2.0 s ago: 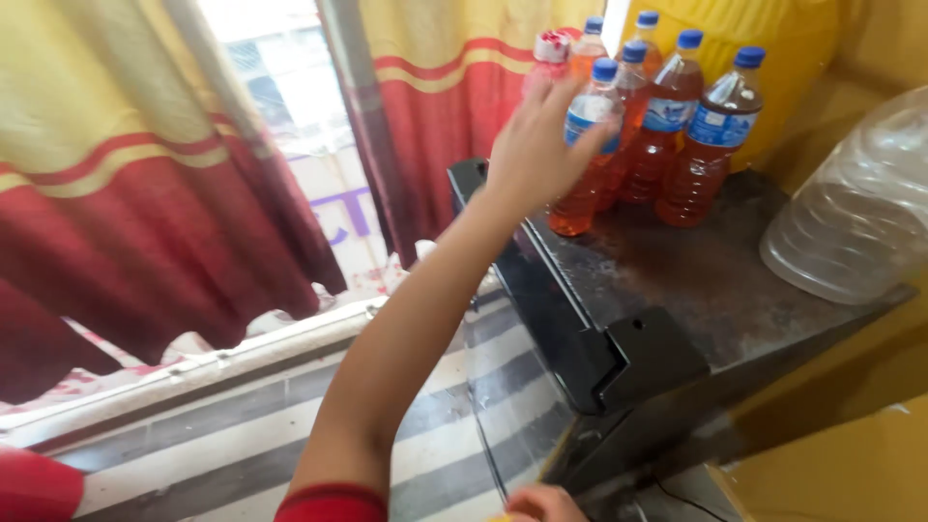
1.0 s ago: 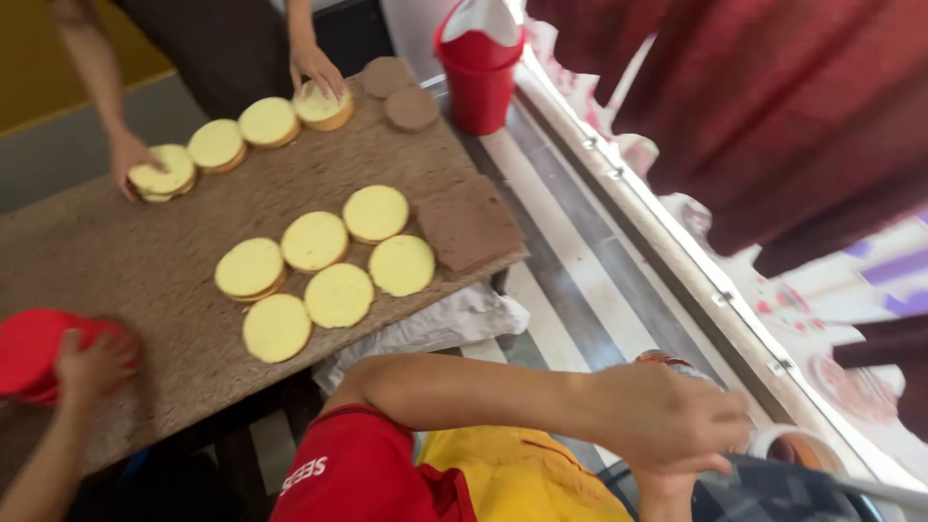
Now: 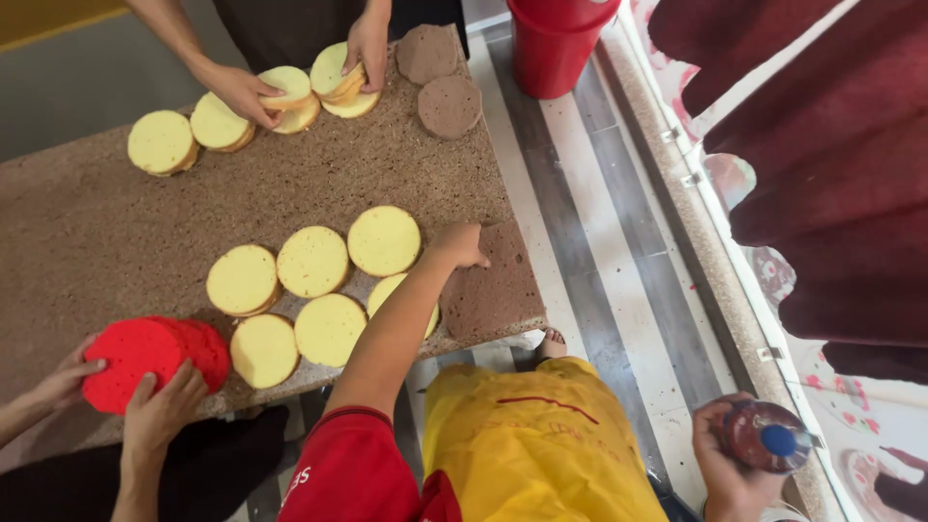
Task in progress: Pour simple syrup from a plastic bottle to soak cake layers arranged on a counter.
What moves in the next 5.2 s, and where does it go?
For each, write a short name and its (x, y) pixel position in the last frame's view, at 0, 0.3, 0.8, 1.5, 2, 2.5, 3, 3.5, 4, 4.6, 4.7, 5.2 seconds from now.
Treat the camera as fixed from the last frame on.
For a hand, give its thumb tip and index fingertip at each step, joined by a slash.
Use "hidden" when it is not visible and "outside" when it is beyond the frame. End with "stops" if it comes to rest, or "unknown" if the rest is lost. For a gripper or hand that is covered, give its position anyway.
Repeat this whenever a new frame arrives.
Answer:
plastic syrup bottle with blue cap: (760, 435) (798, 433) (810, 420) (828, 399) (673, 96) (539, 157) (604, 183) (657, 212) (641, 198) (586, 149) (578, 161) (550, 113)
square chocolate cake layer: (490, 281) (481, 283) (486, 223) (475, 208) stops
left hand: (489, 264)/(476, 232) (475, 272)/(476, 242) (474, 211)/(482, 190) (460, 181)/(450, 170) (423, 442)/(424, 439) unknown
right hand: (787, 426)/(756, 403) (810, 416)/(792, 405) unknown

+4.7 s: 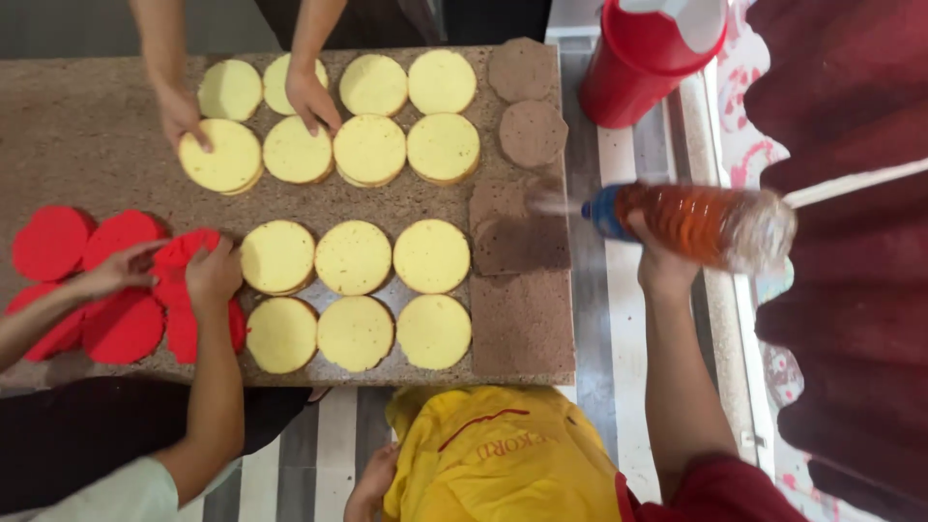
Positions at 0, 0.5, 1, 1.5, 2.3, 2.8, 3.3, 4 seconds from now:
plastic syrup bottle with blue cap: (696, 223) (675, 164) (672, 199) (725, 252) (631, 365) (644, 418) (741, 460) (770, 497)
left hand: (399, 442)/(414, 446) (392, 476)/(399, 489) (389, 487)/(398, 493) (395, 494)/(409, 496) (346, 505)/(352, 510) (337, 497)/(341, 502) (336, 488)/(338, 498) (350, 470)/(351, 478)
right hand: (637, 206)/(671, 185) (620, 184)/(644, 164) (606, 198)/(637, 168) (642, 235)/(673, 206) (566, 342)/(601, 318) (593, 400)/(625, 388) (685, 430)/(713, 424) (718, 442)/(759, 445)

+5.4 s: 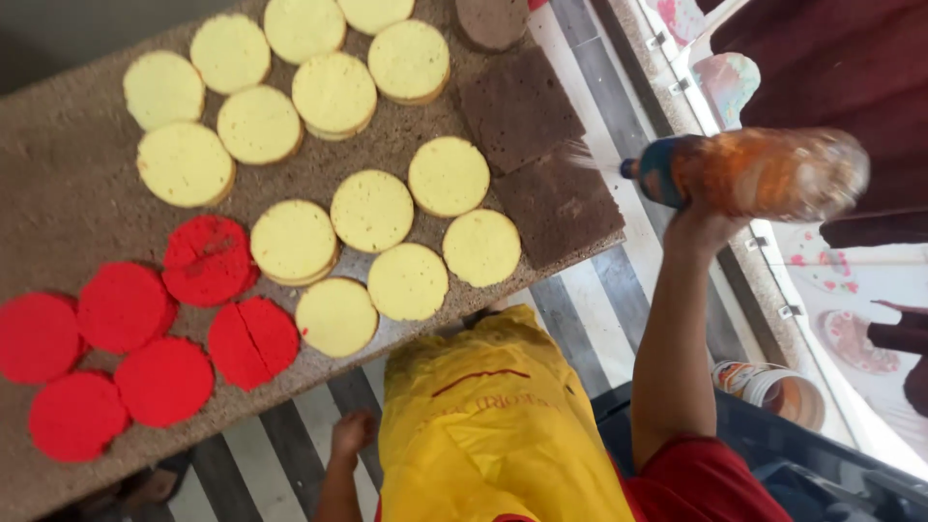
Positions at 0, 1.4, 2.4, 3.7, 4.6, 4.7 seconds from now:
plastic syrup bottle with blue cap: (751, 173) (607, 225) (600, 266) (572, 92) (556, 144) (587, 156)
left hand: (365, 408)/(370, 418) (348, 435)/(354, 435) (339, 432)/(346, 432) (342, 454)/(352, 453) stops
right hand: (718, 187)/(745, 170) (566, 227)/(598, 198) (582, 246)/(603, 224) (526, 111)/(569, 78) (529, 145)/(563, 113) (557, 156)/(577, 129)

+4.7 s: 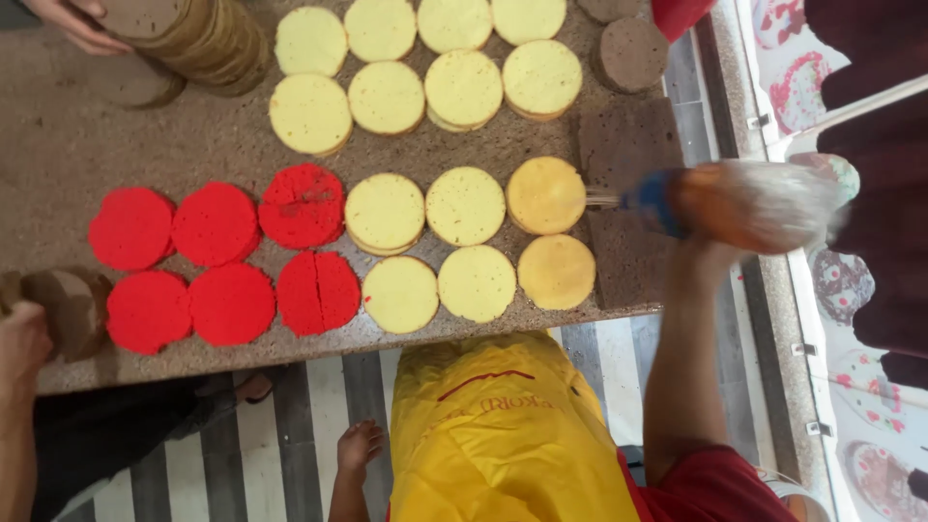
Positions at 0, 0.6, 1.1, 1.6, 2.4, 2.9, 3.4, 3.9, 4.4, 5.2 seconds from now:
plastic syrup bottle with blue cap: (737, 203) (605, 163) (617, 123) (608, 142) (649, 268) (584, 251) (546, 278) (605, 300) (630, 334) (475, 286)
left hand: (372, 419)/(375, 421) (346, 448)/(354, 448) (324, 432)/(331, 434) (355, 447)/(363, 450) (310, 423)/(317, 423) (301, 415)/(305, 419) (289, 401)/(293, 405) (293, 401)/(299, 403) (290, 408)/(296, 409) (267, 445)/(274, 448)
right hand: (707, 195)/(732, 176) (563, 172)/(593, 146) (575, 133)/(605, 109) (578, 153)/(610, 132) (594, 262)/(619, 239) (564, 263)/(590, 248) (542, 274)/(555, 258) (575, 290)/(598, 278) (595, 312)/(617, 294) (462, 274)/(462, 264)

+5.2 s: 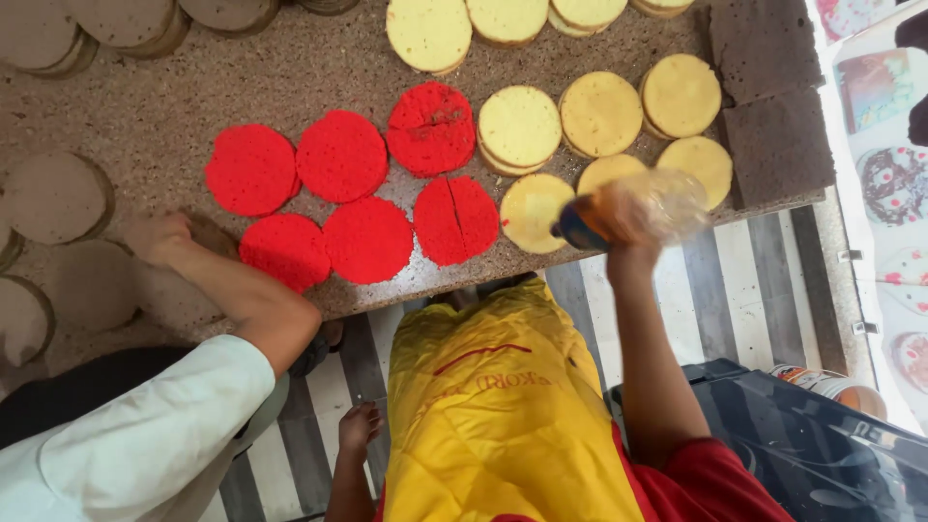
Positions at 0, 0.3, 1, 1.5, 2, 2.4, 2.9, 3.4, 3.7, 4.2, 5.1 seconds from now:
plastic syrup bottle with blue cap: (635, 210) (658, 162) (670, 183) (771, 104) (616, 42) (632, 6) (629, 23) (694, 4) (620, 10) (492, 18) (478, 42)
left hand: (372, 401)/(377, 403) (368, 399)/(373, 404) (353, 391)/(358, 396) (360, 395)/(364, 397) (385, 406)/(395, 408) (381, 379)/(387, 379) (391, 379)/(396, 382) (368, 383)/(376, 386) (349, 393)/(354, 397) (331, 409)/(337, 409) (331, 389)/(336, 395)
right hand: (620, 199)/(619, 189) (637, 183)/(650, 178) (646, 189)/(667, 173) (687, 119)/(727, 97) (598, 61)/(611, 46) (609, 31)/(616, 19) (616, 40)/(624, 30) (653, 39)/(689, 8) (561, 42)/(579, 18) (500, 39)/(500, 30) (507, 15)/(498, 7)

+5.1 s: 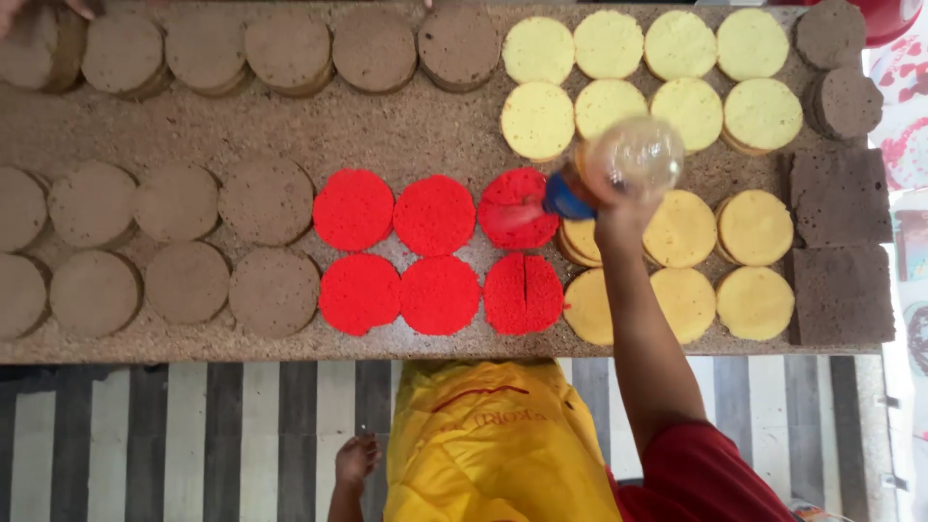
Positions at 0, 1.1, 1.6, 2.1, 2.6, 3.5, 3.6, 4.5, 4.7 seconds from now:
plastic syrup bottle with blue cap: (616, 168) (688, 325) (699, 288) (702, 285) (649, 310) (587, 299) (581, 266) (558, 281) (592, 301)
left hand: (370, 429)/(373, 436) (334, 409)/(339, 411) (343, 451)/(347, 453) (352, 443)/(355, 446) (357, 456)/(363, 457) (298, 454)/(302, 453) (296, 457)/(301, 456) (289, 441)/(293, 441) (282, 436)/(286, 437)
right hand: (652, 155)/(643, 144) (655, 309)/(663, 303) (663, 293)/(665, 292) (658, 288)/(664, 285) (641, 303)/(640, 296) (552, 292)/(565, 277) (552, 275)/(566, 267) (557, 298)/(573, 284) (555, 303)/(564, 295)

